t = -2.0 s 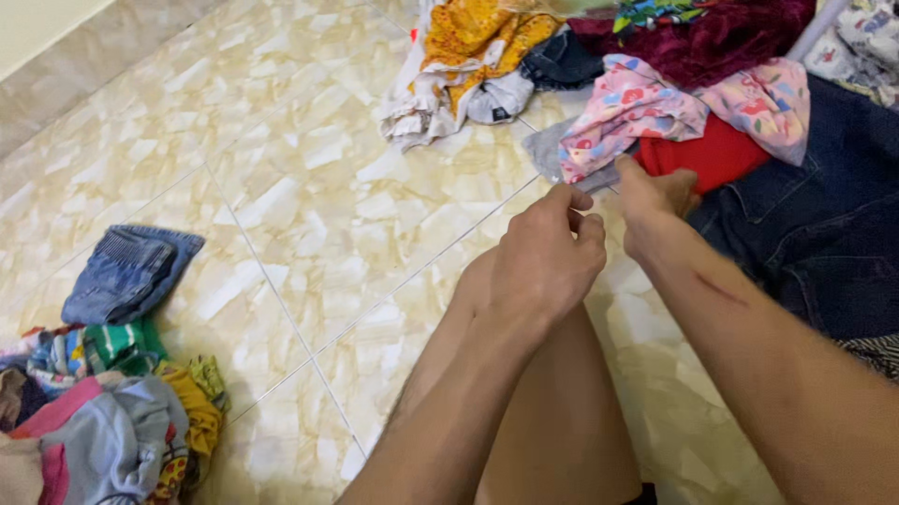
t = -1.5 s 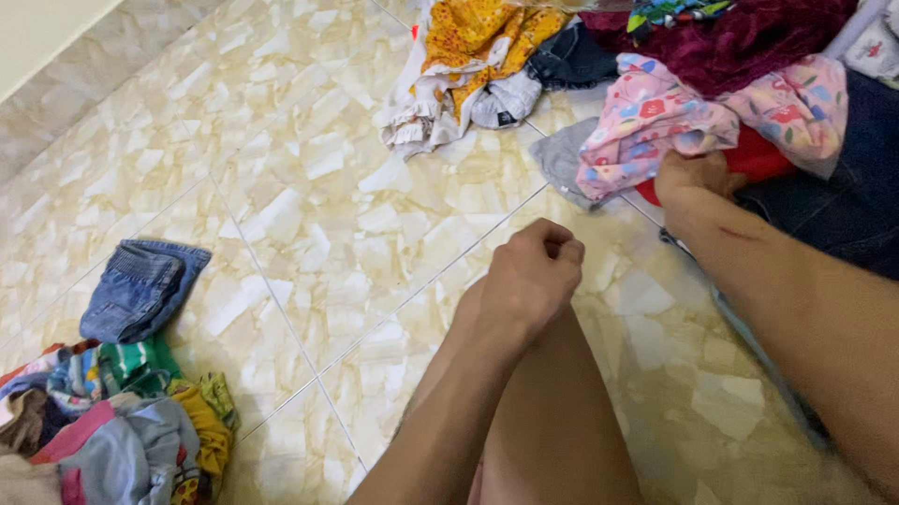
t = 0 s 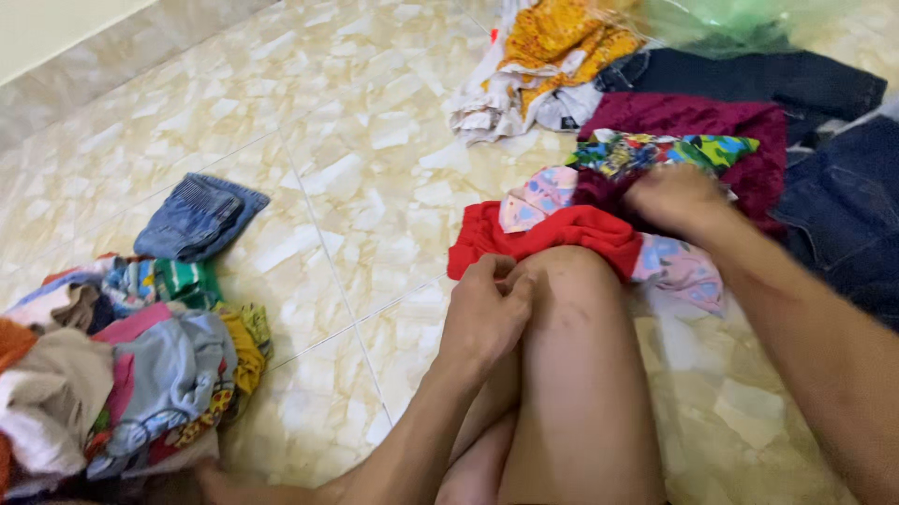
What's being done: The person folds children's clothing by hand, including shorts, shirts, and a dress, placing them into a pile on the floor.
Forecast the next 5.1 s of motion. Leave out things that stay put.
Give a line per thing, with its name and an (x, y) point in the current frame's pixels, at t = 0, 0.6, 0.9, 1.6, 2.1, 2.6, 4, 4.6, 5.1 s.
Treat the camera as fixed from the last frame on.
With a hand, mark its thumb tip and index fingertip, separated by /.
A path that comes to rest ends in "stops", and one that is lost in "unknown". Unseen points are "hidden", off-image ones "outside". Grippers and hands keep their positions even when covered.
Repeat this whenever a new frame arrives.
maroon velvet shorts: (688, 147) (334, 254) (242, 337) (319, 442) (322, 418) (308, 445) stops
colorful comic-print shorts: (660, 151) (309, 214) (262, 266) (262, 266) (262, 266) (262, 266) (330, 324) (363, 336) (327, 253)
left hand: (531, 285)/(517, 272) (393, 337)/(331, 274) (280, 341)/(295, 326) (311, 418)/(301, 416) (302, 440)/(292, 431) (312, 429)/(293, 398) (280, 368)/(297, 358) (236, 377)/(244, 380) (224, 301)/(242, 309)
right hand: (632, 192)/(649, 198) (359, 202)/(348, 210) (278, 239)/(280, 251) (358, 353)/(422, 323) (400, 313)/(409, 284) (302, 339)/(300, 306) (261, 341)/(268, 326) (403, 293)/(408, 286) (350, 210)/(364, 211)

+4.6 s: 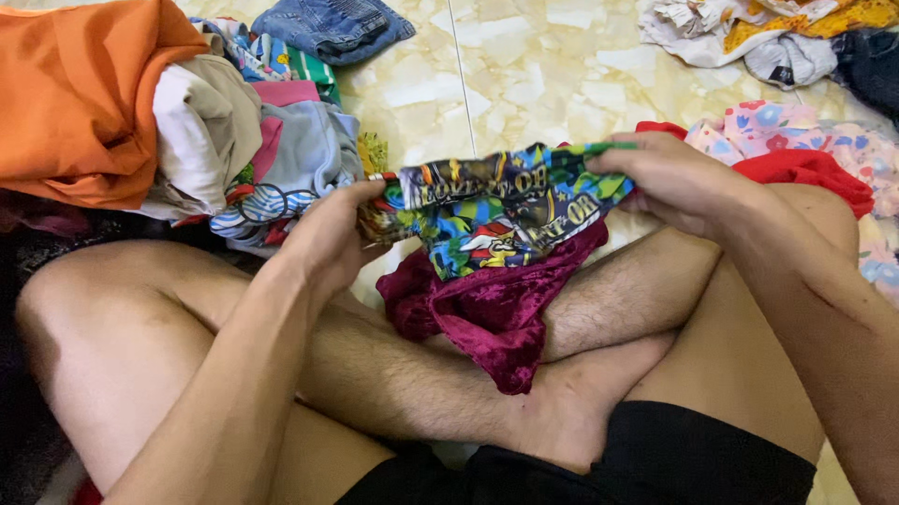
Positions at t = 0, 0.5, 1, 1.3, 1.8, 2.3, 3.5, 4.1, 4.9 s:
colorful comic-print shorts: (499, 208) (481, 108) (451, 132) (462, 128) (533, 105) (523, 140) (485, 133) (488, 161) (557, 196)
left hand: (393, 186)/(382, 197) (386, 105)/(390, 126) (458, 164)/(440, 173) (439, 146)/(369, 135) (440, 139)/(437, 113) (447, 114)/(431, 151) (470, 97)/(461, 95) (414, 181)/(404, 180) (517, 182)/(517, 146)
right hand: (589, 171)/(585, 169) (565, 56)/(568, 67) (462, 221)/(467, 166) (529, 138)/(515, 103) (570, 15)/(552, 41) (549, 86)/(569, 97) (476, 181)/(528, 140) (592, 185)/(584, 172) (569, 199)/(592, 209)

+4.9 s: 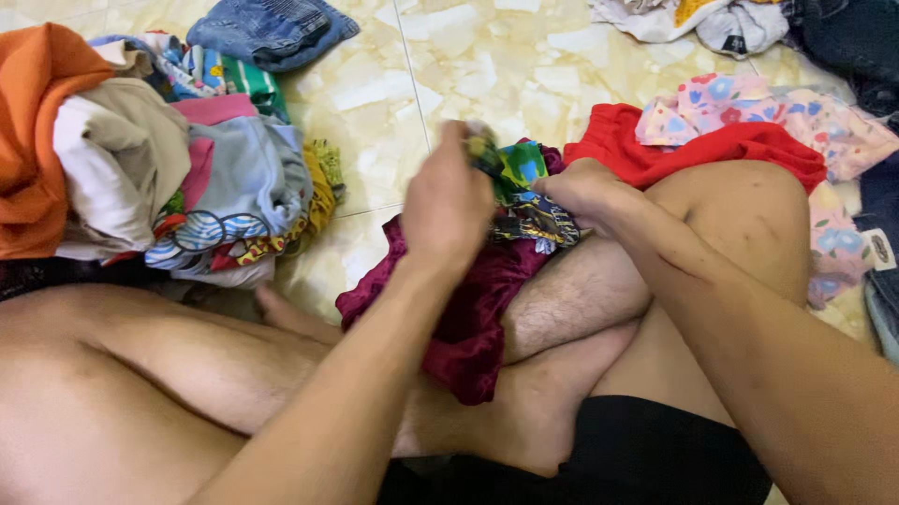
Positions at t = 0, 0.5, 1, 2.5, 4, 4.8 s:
colorful comic-print shorts: (517, 189) (506, 187) (505, 199) (509, 229) (482, 199) (84, 23)
left hand: (467, 183)/(464, 145) (538, 238)/(538, 225) (483, 219)/(448, 213) (460, 224)/(464, 225) (408, 148)/(431, 169) outside
right hand: (529, 192)/(555, 200) (512, 201)/(549, 200) (512, 203)/(542, 196) (543, 209)/(541, 224) (449, 183)/(458, 206) outside

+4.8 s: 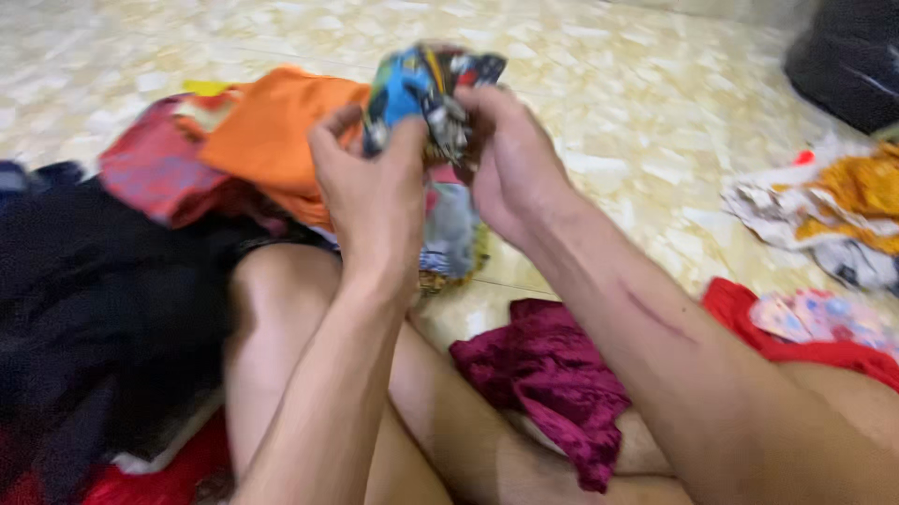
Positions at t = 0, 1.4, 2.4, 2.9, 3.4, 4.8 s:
maroon velvet shorts: (555, 379) (582, 359) (612, 330) (611, 337) (587, 343) (597, 244)
colorful comic-print shorts: (428, 101) (290, 132) stops
left hand: (409, 140)/(363, 119) (552, 336)/(514, 325) (549, 323)/(540, 319) (531, 357)/(505, 335) (518, 311)/(509, 294) (494, 308)/(475, 304)
right hand: (454, 103)/(452, 110) (632, 313)/(685, 331) (737, 284)/(702, 278) (697, 304)/(672, 295) (673, 314)/(659, 302) (629, 365)/(639, 343)

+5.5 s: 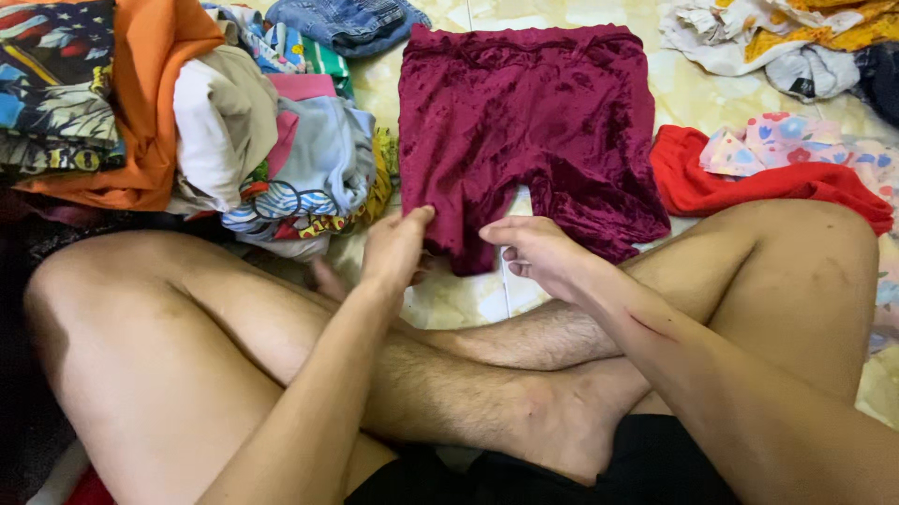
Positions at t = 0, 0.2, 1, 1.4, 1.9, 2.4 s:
maroon velvet shorts: (527, 137) (526, 139) (522, 160) (518, 173) (521, 165) (524, 150)
left hand: (433, 219)/(429, 228) (443, 224)/(431, 241) (424, 219)/(407, 236) (424, 265)/(382, 245) (381, 268)/(397, 219) (396, 214)/(402, 229)
right hand: (484, 239)/(487, 236) (493, 230)/(508, 228) (524, 228)/(554, 209) (558, 261)/(540, 243) (542, 272)/(542, 232) (583, 184)/(577, 214)

